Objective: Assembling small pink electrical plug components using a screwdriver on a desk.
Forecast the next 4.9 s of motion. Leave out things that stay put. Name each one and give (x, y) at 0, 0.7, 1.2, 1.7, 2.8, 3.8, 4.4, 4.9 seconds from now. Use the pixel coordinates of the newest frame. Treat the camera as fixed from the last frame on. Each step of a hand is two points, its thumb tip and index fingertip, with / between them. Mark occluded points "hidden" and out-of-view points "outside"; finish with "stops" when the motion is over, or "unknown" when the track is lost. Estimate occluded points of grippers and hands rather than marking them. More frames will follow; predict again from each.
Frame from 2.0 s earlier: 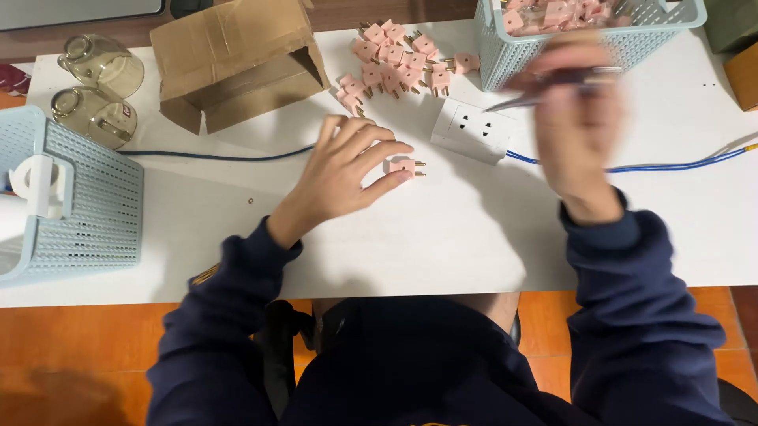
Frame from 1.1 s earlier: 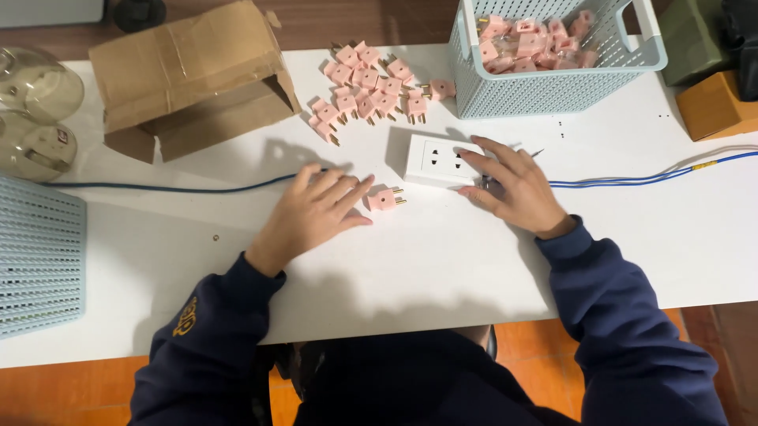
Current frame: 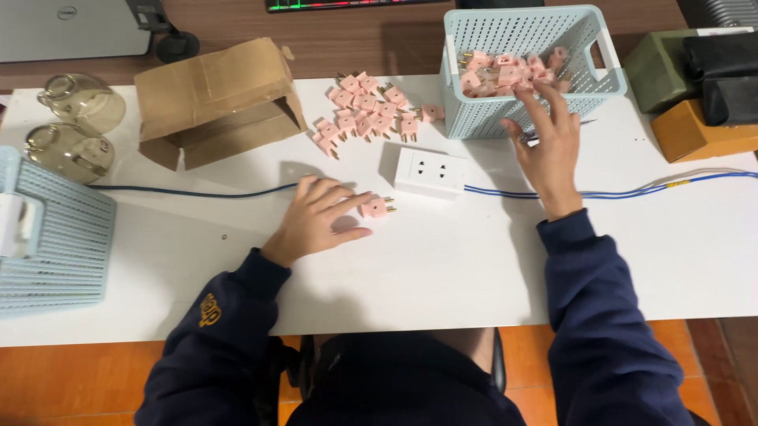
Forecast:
clear-handled tester screwdriver: (557, 130) (528, 145) (447, 143) (423, 155) (389, 189) (384, 197) (383, 205) (390, 201)
left hand: (368, 233)/(369, 196) (373, 226)/(370, 193) (376, 228)/(370, 196) (378, 218)/(378, 199) (379, 218)/(376, 202) stops
right hand: (499, 119)/(516, 88) (510, 136)/(525, 125) (437, 151)/(445, 125) (433, 150)/(441, 118) (385, 197)/(400, 175) (382, 198)/(375, 178) (387, 201)/(380, 187) (391, 199)/(382, 182)

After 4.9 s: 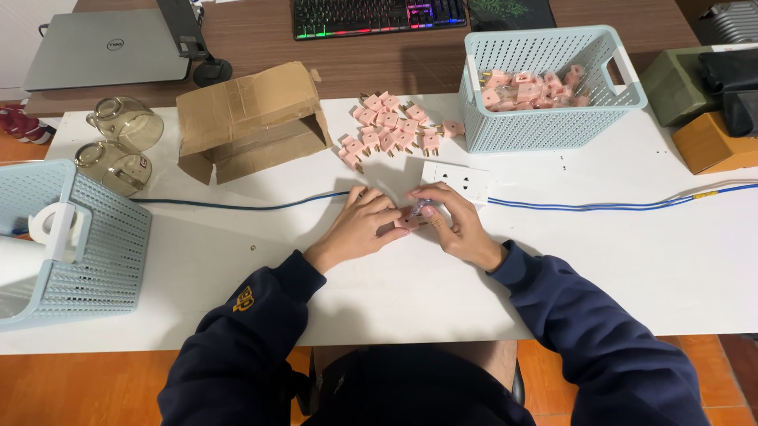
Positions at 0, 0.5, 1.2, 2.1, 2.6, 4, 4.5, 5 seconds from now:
clear-handled tester screwdriver: (422, 209) (423, 210) (422, 212) (415, 207) hidden (481, 194) (437, 238) (423, 235)
pink two-pin plug body: (410, 220) (411, 221) (411, 222) (407, 222) (411, 222) (410, 217) (383, 187) (380, 185)
left hand: (408, 234)/(400, 221) (414, 232)/(407, 219) (411, 233)/(406, 221) (410, 234)/(403, 223) (411, 231)/(417, 211) (404, 212)/(410, 201) (371, 182)/(380, 176) (368, 181)/(377, 177)
right hand: (422, 207)/(414, 191) (427, 210)/(422, 192) (429, 209)/(417, 197) (421, 209)/(416, 192) (525, 118)/(541, 106) (456, 187)/(455, 166) (423, 229)/(414, 227) (412, 227)/(404, 215)

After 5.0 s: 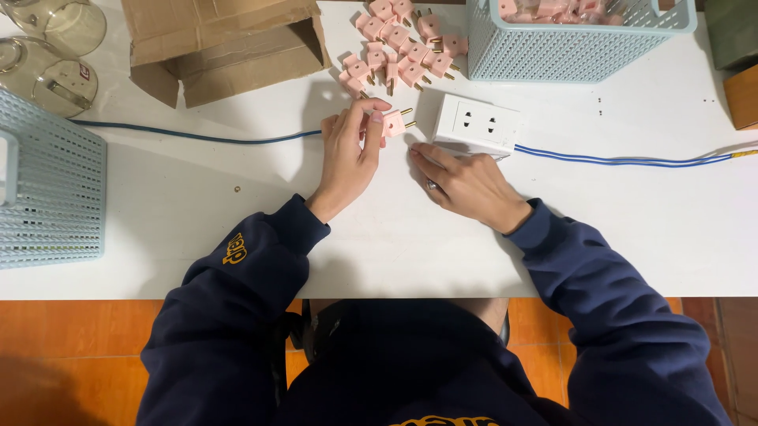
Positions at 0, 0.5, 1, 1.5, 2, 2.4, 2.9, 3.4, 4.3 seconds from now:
clear-handled tester screwdriver: (436, 185) (433, 182) (492, 140) (461, 175) (460, 179) (465, 181) (486, 159) (483, 135) (462, 147)
pink two-pin plug body: (393, 123) (393, 124) (398, 129) (420, 166) (425, 176) (427, 172) (427, 175) (424, 176) (424, 170)
white socket box with blue wires: (476, 125) (476, 125) (476, 114) (486, 103) stops
left hand: (379, 116)/(389, 111) (381, 115)/(390, 112) (386, 121)/(396, 119) (414, 155)/(418, 140) (425, 198)/(426, 151) (424, 181)/(424, 159) (428, 185)/(430, 153) (431, 187)/(431, 164) (431, 181)/(426, 162)
right hand: (425, 175)/(415, 160) (426, 174)/(417, 160) (475, 139)/(480, 107) (425, 186)/(428, 151) (431, 189)/(434, 165) (432, 183)/(433, 165) (452, 146)/(461, 148) (472, 135)/(466, 114) (469, 147)/(476, 116)

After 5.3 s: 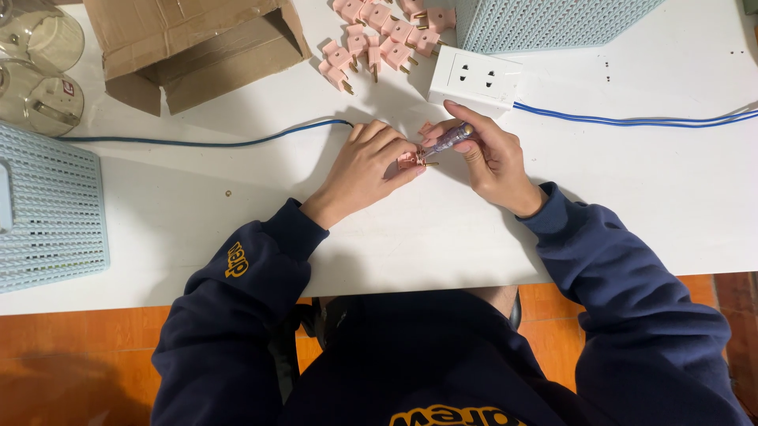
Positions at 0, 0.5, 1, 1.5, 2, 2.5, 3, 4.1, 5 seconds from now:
clear-handled tester screwdriver: (444, 142) (434, 151) (432, 144) (431, 150) (439, 141) (436, 140) (466, 99) (429, 105) (429, 105)
left hand: (422, 167)/(412, 152) (422, 171)/(410, 156) (420, 169)/(411, 155) (421, 168)/(413, 152) (421, 165)/(414, 150) (423, 165)/(416, 148) (387, 138)/(384, 117) (376, 123)/(372, 131) (392, 134)/(389, 140)
right hand: (453, 137)/(443, 98) (438, 154)/(433, 126) (442, 145)/(425, 127) (442, 147)/(433, 125) (441, 144)/(432, 120) (434, 148)/(434, 120) (475, 102)/(489, 100) (413, 135)/(418, 130) (419, 134)/(420, 116)

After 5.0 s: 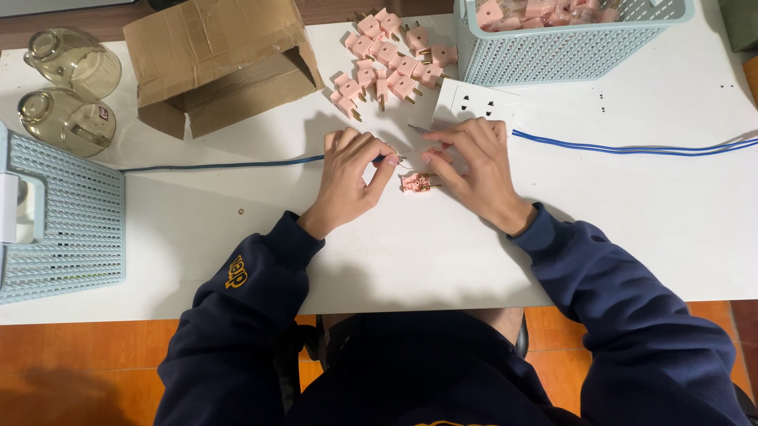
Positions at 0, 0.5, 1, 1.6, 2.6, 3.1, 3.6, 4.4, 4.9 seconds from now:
left hand: (396, 158)/(394, 164) (401, 165)/(397, 170) (402, 166)/(395, 171) (396, 170)/(387, 175) (413, 190)/(405, 178) (411, 189)/(400, 180) (412, 188)/(394, 183) (408, 168)/(396, 178) (406, 167)/(392, 176)
right hand: (421, 158)/(423, 143) (420, 160)/(423, 157) (425, 163)/(427, 161) (421, 159)/(423, 156) (430, 179)/(438, 168) (433, 170)/(439, 164) (431, 176)/(437, 170) (424, 174)/(425, 171) (418, 174)/(420, 169)

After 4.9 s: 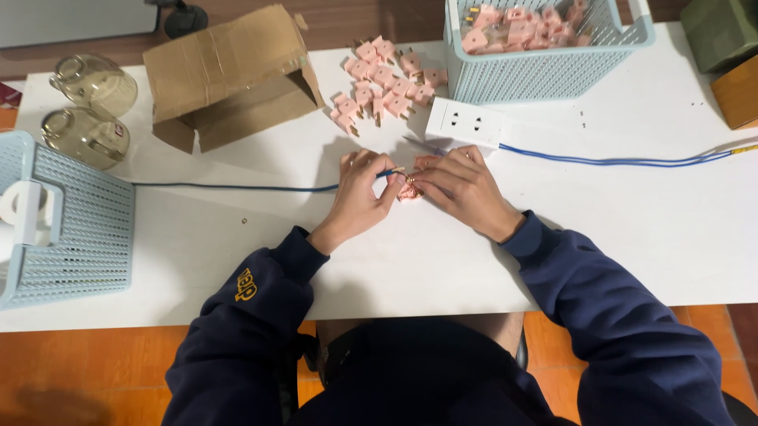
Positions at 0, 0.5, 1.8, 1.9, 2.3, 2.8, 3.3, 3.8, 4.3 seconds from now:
left hand: (402, 178)/(388, 186) (398, 175)/(386, 184) (408, 200)/(391, 184) (407, 201)/(392, 186) (404, 198)/(394, 188) (404, 198)/(395, 192) (402, 198)/(392, 195) (405, 202)/(390, 193) (411, 189)/(401, 189)
right hand: (413, 183)/(415, 178) (424, 173)/(428, 166) (418, 182)/(420, 177) (418, 183)/(420, 178) (420, 184)/(421, 181) (423, 185)/(425, 183) (428, 180)/(430, 176) (422, 179)/(427, 175) (417, 181)/(426, 178)

